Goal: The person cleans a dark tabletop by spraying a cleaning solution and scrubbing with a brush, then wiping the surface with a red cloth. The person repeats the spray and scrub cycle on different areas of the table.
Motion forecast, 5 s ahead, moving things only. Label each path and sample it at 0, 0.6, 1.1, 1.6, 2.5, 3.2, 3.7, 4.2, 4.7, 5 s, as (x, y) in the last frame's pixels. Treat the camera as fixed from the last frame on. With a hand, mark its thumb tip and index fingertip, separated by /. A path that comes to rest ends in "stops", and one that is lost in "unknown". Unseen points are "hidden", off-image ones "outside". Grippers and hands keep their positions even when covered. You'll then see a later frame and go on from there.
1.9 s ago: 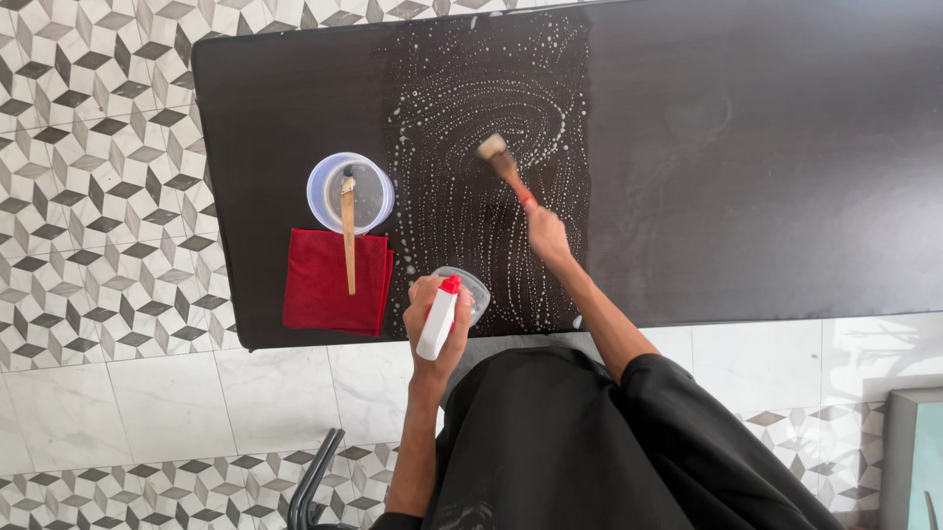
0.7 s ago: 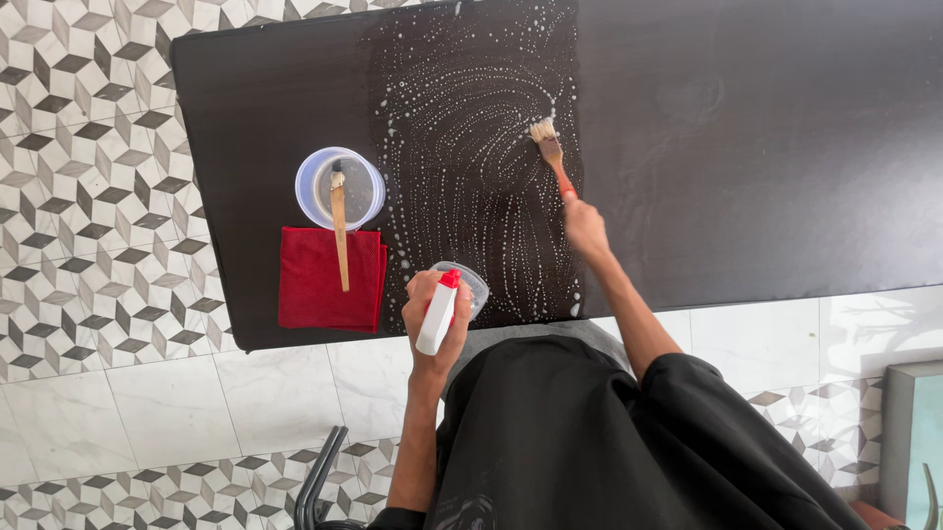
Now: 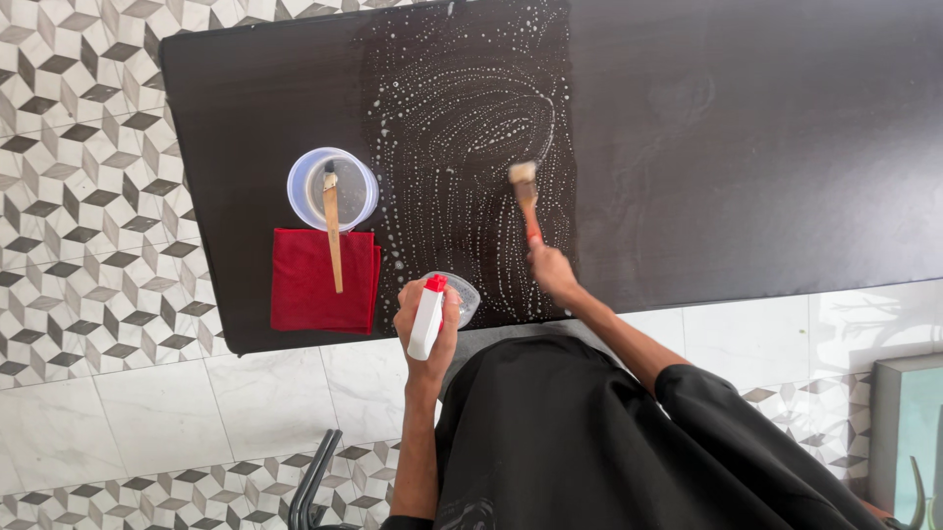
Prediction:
red-handled paintbrush: (529, 211) (541, 179) (552, 125) (539, 174) (603, 248) (596, 280) (569, 115) (515, 89) (463, 105) (537, 61)
clear spray bottle with white and red trigger: (436, 311) (440, 318) (442, 321) (445, 329) (418, 429) (422, 387) (401, 340) (421, 253) (412, 252) (406, 256)
left hand: (451, 294)/(448, 293) (455, 301)/(452, 298) (461, 303)/(458, 306) (461, 313)/(458, 315) (437, 411)/(432, 407) (441, 373)/(435, 370) (418, 319)/(413, 316) (442, 236)/(439, 238) (433, 237)/(429, 238) (428, 243)/(421, 240)
right hand: (536, 237)/(529, 265) (545, 212)/(538, 237) (563, 146)/(557, 170) (554, 193)/(551, 211) (605, 250)/(594, 273) (605, 289)/(597, 314) (577, 143)/(570, 169) (546, 127)/(538, 147) (497, 139)/(499, 172) (548, 105)/(540, 138)

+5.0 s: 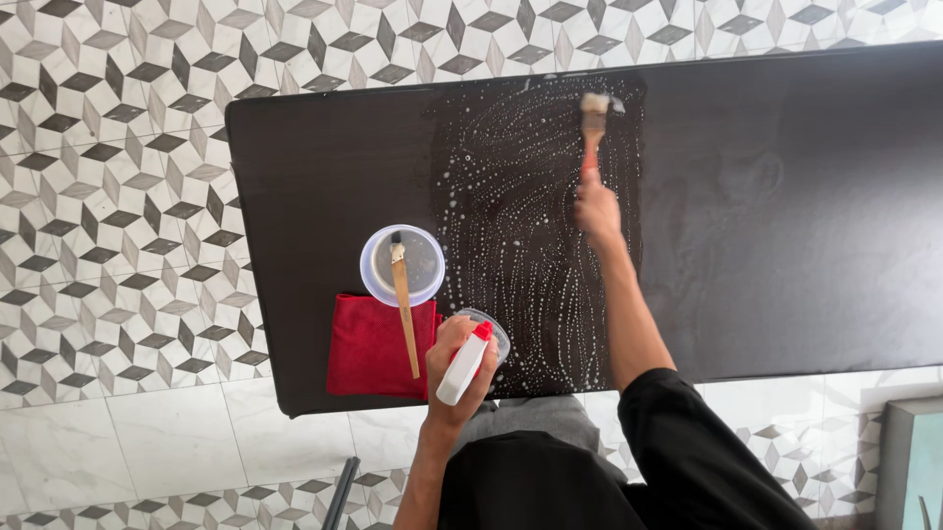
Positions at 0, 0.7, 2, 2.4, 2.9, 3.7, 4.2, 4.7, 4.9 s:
red-handled paintbrush: (592, 141) (512, 130) (594, 127) (563, 289) (533, 252) (402, 252) stops
clear spray bottle with white and red trigger: (470, 355) (427, 388) (510, 408) (525, 434) (469, 477) (307, 461) (279, 460) (285, 414) (298, 395)
red cloth: (380, 346) (380, 346) (380, 346) (380, 346) (380, 346) (380, 346) (357, 323) (412, 429) (502, 416)
left hand: (492, 342)/(486, 340) (455, 372)/(450, 367) (524, 384)/(518, 378) (530, 400)/(523, 395) (484, 429)/(473, 428) (325, 422)/(323, 421) (300, 429)/(294, 424) (305, 381)/(300, 383) (322, 368)/(314, 365)
right hand: (590, 172)/(579, 202) (521, 155)/(513, 188) (606, 145)/(610, 180) (593, 286)/(603, 304) (569, 260)/(578, 289) (421, 357)/(433, 350) (369, 350)/(359, 339) (473, 414)/(467, 400) (537, 405)/(526, 399)

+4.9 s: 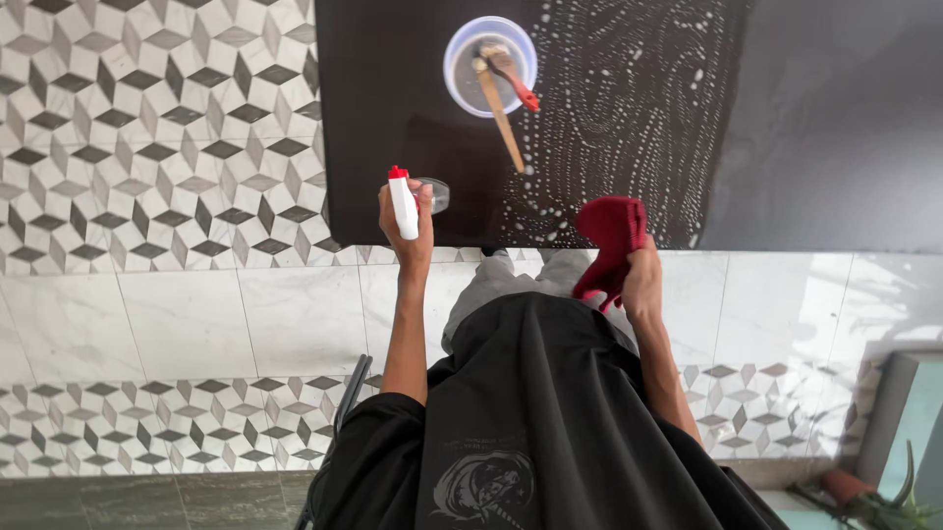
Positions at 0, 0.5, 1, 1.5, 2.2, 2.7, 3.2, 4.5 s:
clear spray bottle with white and red trigger: (413, 200) (427, 185) stops
red cloth: (611, 247) (628, 243) (645, 234) (686, 225) (745, 205) (710, 153) (694, 161) (525, 168)
left hand: (429, 187)/(418, 185) (432, 225)/(379, 211) (615, 202)/(609, 199) (647, 210)/(632, 185) (714, 182)/(727, 180) (504, 241)/(505, 230) (406, 245)/(414, 243) (415, 216)/(420, 216)
right hand: (638, 249)/(624, 247) (661, 228)/(645, 222) (683, 212)/(650, 210) (717, 201)/(716, 199) (723, 218)/(723, 170) (684, 183)/(730, 132) (663, 168)/(718, 134) (522, 188)/(483, 164)

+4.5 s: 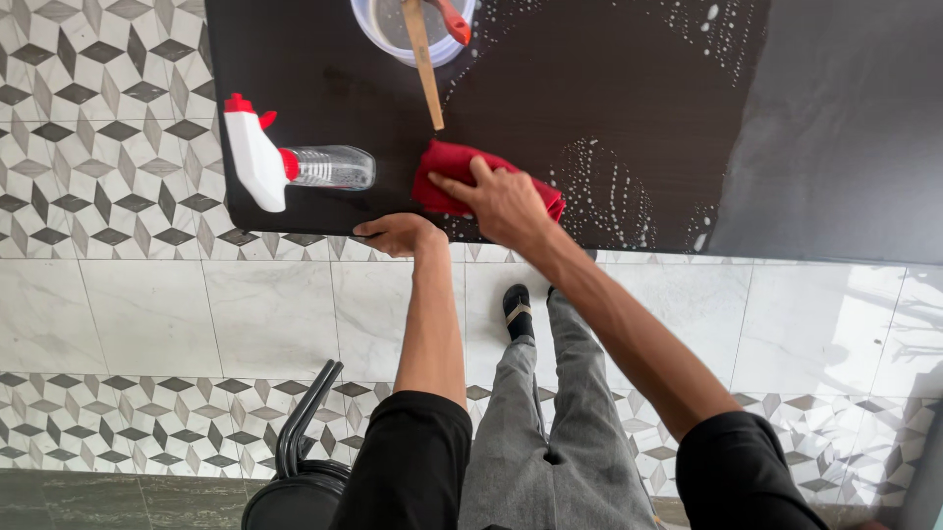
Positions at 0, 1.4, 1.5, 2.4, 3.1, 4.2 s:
red cloth: (479, 183) (644, 177) (667, 205) (654, 192) (470, 196) (467, 167)
right hand: (479, 204)/(431, 176) (637, 188)/(681, 142) (656, 214)/(706, 178) (649, 207)/(689, 156) (481, 215)/(448, 183) (476, 202)/(443, 163)

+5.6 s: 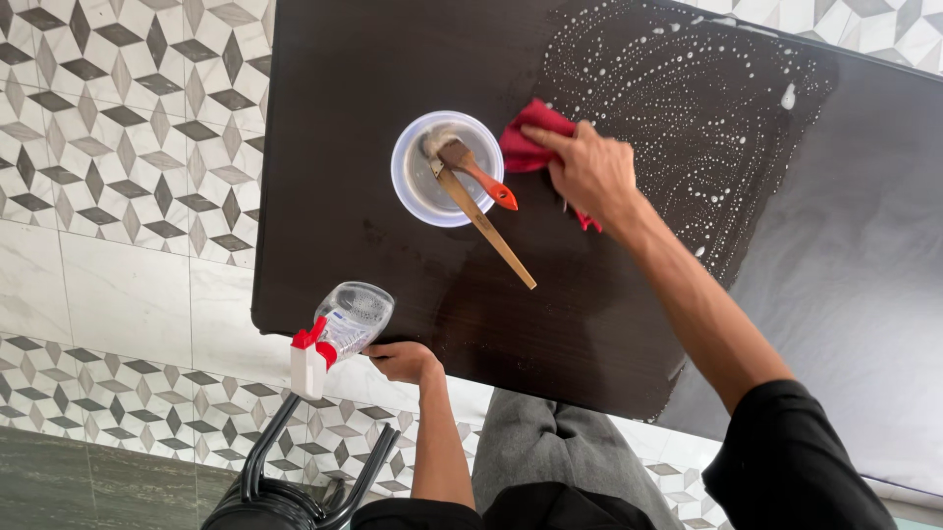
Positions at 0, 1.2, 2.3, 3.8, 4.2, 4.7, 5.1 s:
red cloth: (545, 152) (585, 166) (592, 360) (586, 92) (629, 84) (622, 114) (612, 155)
left hand: (364, 349)/(378, 343) (358, 351)/(382, 343) (506, 344)/(496, 326) (584, 83)/(553, 44) (637, 64)/(620, 21) (632, 99)/(652, 56) (614, 154)/(638, 116)
right hand: (554, 157)/(528, 126) (566, 212)/(579, 153) (609, 362)/(584, 343) (582, 89)/(566, 41) (629, 72)/(638, 21) (623, 109)/(675, 68) (604, 164)/(657, 129)

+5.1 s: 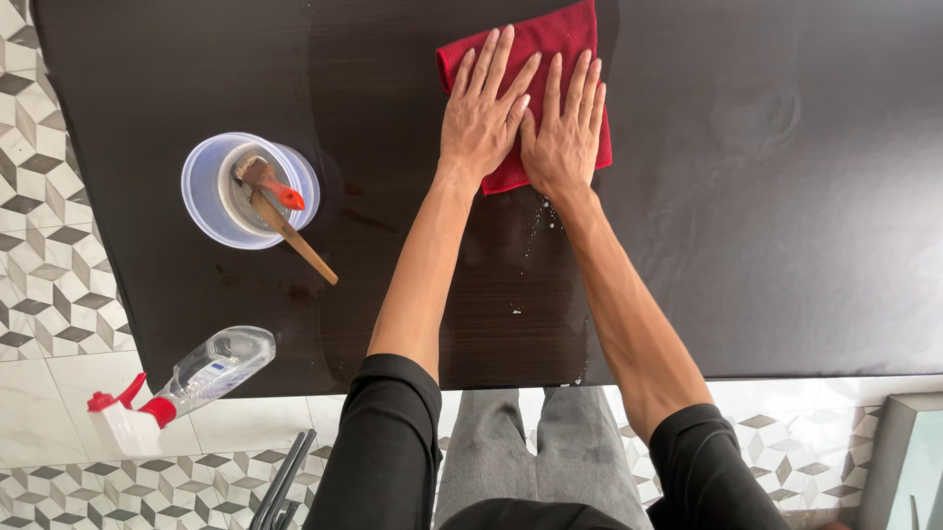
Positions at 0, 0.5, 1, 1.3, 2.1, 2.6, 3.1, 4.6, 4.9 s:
red cloth: (528, 97) (538, 235) (557, 355) (526, 376) (400, 355) (407, 293) (391, 99) (474, 377) (419, 382)
left hand: (529, 95)/(539, 50) (540, 232)/(549, 193) (559, 356)/(566, 324) (530, 385)/(527, 353) (402, 353)/(373, 320) (412, 294)/(374, 261) (394, 104)/(345, 73) (476, 380)/(482, 350) (420, 397)/(400, 364)
right hand: (524, 109)/(563, 57) (536, 240)/(570, 200) (556, 365)/(586, 330) (526, 394)/(548, 359) (407, 359)/(404, 321) (415, 299)/(404, 258) (401, 103)/(374, 62) (479, 386)/(494, 354) (424, 406)/(426, 370)

